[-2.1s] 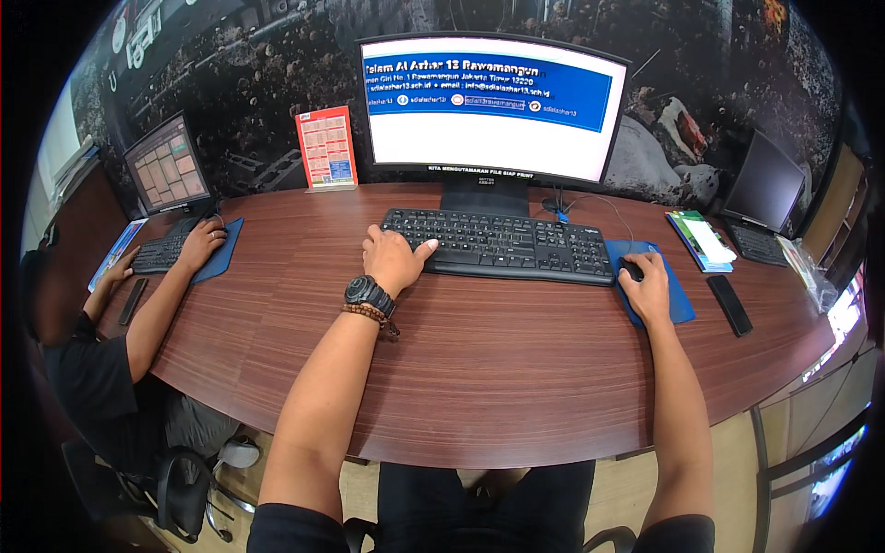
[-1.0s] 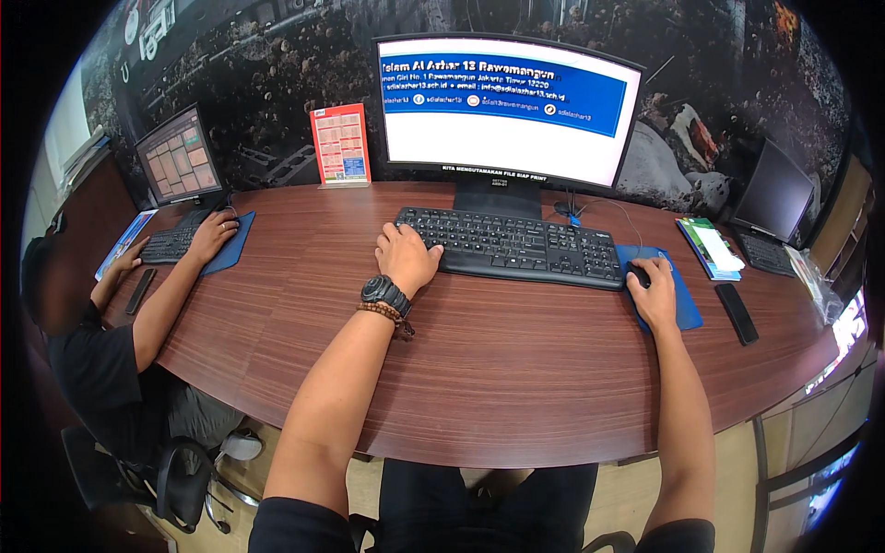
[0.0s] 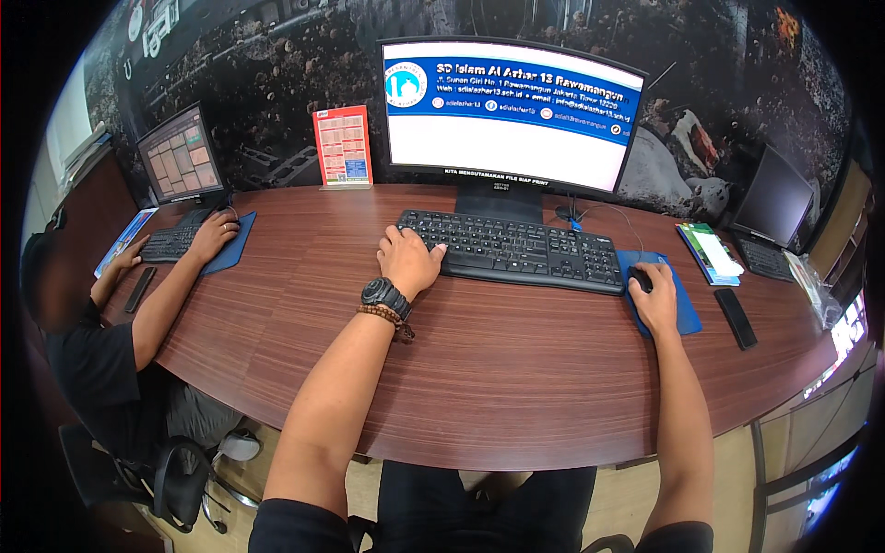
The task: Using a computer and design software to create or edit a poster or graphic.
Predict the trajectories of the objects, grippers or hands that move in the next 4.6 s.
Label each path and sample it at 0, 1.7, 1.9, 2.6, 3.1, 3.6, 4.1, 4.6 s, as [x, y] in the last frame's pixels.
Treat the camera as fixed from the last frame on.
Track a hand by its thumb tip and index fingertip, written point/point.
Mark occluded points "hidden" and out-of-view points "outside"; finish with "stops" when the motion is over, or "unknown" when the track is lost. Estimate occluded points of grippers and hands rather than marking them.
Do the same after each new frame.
left hand: [441, 250]/[406, 241] [450, 246]/[407, 251] [453, 247]/[410, 249] [447, 240]/[400, 233] [448, 242]/[404, 250] [449, 243]/[403, 248] [450, 248]/[419, 239] [457, 252]/[429, 232]

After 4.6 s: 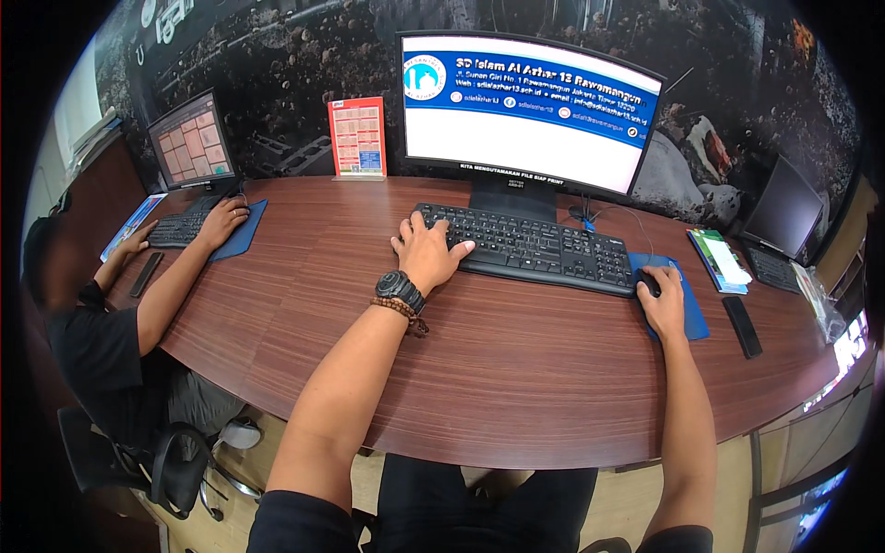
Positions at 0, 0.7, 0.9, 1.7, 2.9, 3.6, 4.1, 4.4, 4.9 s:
left hand: [471, 247]/[443, 226] [485, 250]/[452, 226] [497, 249]/[464, 230] [464, 241]/[419, 246] [465, 241]/[420, 246] [464, 242]/[419, 245] [464, 241]/[420, 242] [464, 239]/[429, 214] [486, 248]/[464, 232]

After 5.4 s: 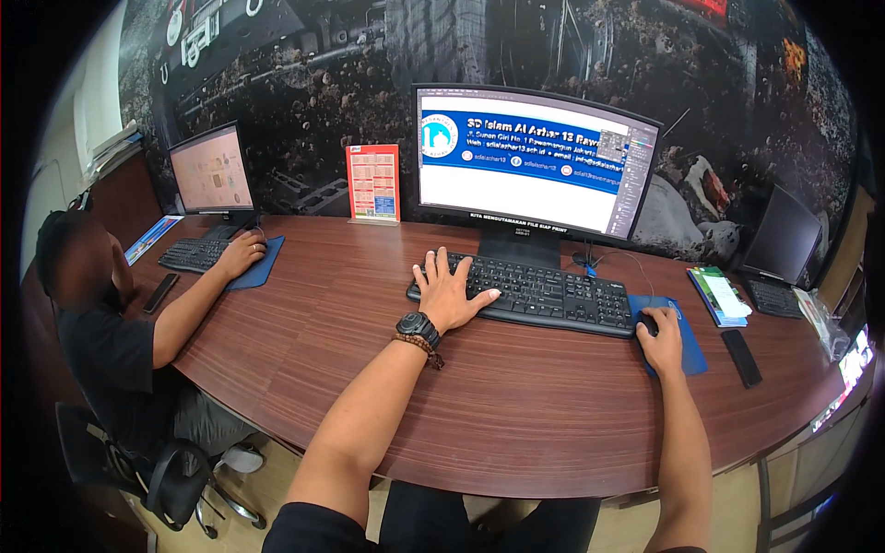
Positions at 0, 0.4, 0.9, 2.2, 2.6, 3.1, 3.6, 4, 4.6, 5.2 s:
left hand: [495, 293]/[466, 260] [498, 296]/[475, 275] [477, 303]/[440, 267] [467, 290]/[446, 267] [465, 293]/[443, 275] [464, 294]/[439, 271] [466, 296]/[440, 272] [479, 302]/[441, 268] unknown

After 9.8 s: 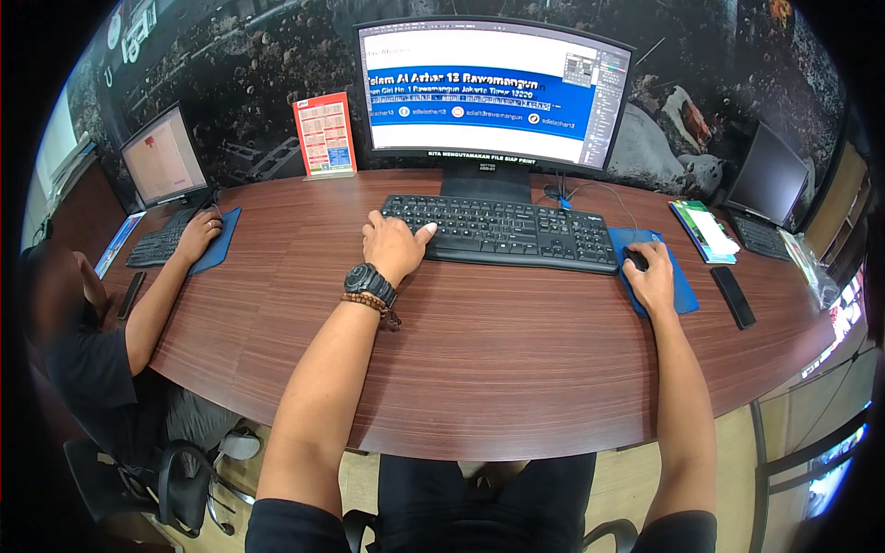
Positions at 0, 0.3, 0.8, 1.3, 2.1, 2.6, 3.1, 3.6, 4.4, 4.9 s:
left hand: [434, 228]/[393, 236] [434, 229]/[393, 235] [433, 228]/[393, 237] [433, 228]/[393, 236] [434, 228]/[394, 234] [444, 236]/[427, 226] [435, 235]/[405, 210] [429, 237]/[403, 210] [444, 241]/[407, 213] [447, 245]/[407, 214]
right hand: [630, 262]/[633, 249] [631, 262]/[633, 249] [631, 263]/[633, 249] [630, 263]/[633, 249] [626, 264]/[624, 251] [627, 261]/[629, 245] [627, 261]/[631, 246] [629, 261]/[632, 248] [628, 261]/[633, 247] [587, 266]/[581, 245]

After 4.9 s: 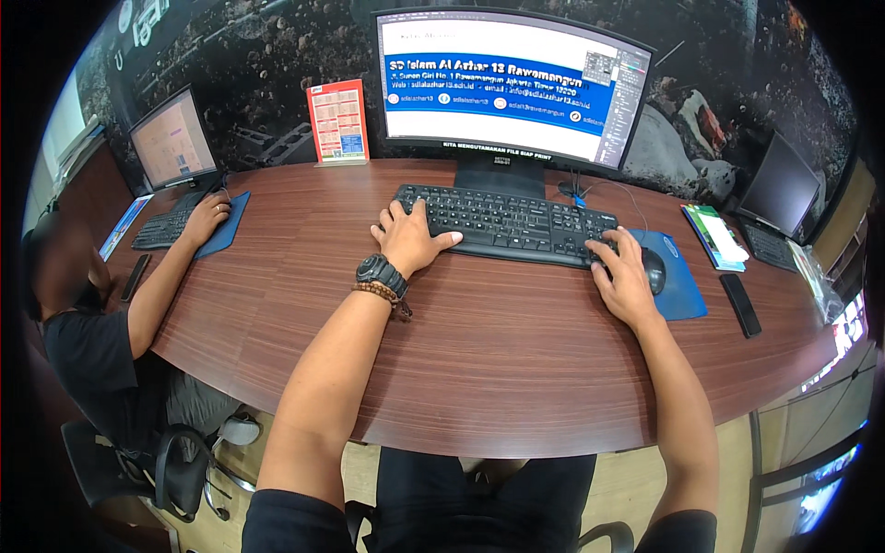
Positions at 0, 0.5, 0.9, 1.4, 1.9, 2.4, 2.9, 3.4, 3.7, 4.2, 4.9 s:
left hand: [459, 237]/[419, 205] [460, 241]/[419, 204] [459, 241]/[418, 204] [462, 240]/[420, 207] [455, 232]/[423, 206] [447, 230]/[422, 208] [448, 229]/[433, 211] [470, 222]/[454, 210] [473, 227]/[441, 205] outside/[740, 535] unknown
right hand: [599, 265]/[594, 245] [585, 272]/[578, 254] [593, 265]/[588, 246] [637, 261]/[641, 247] stops

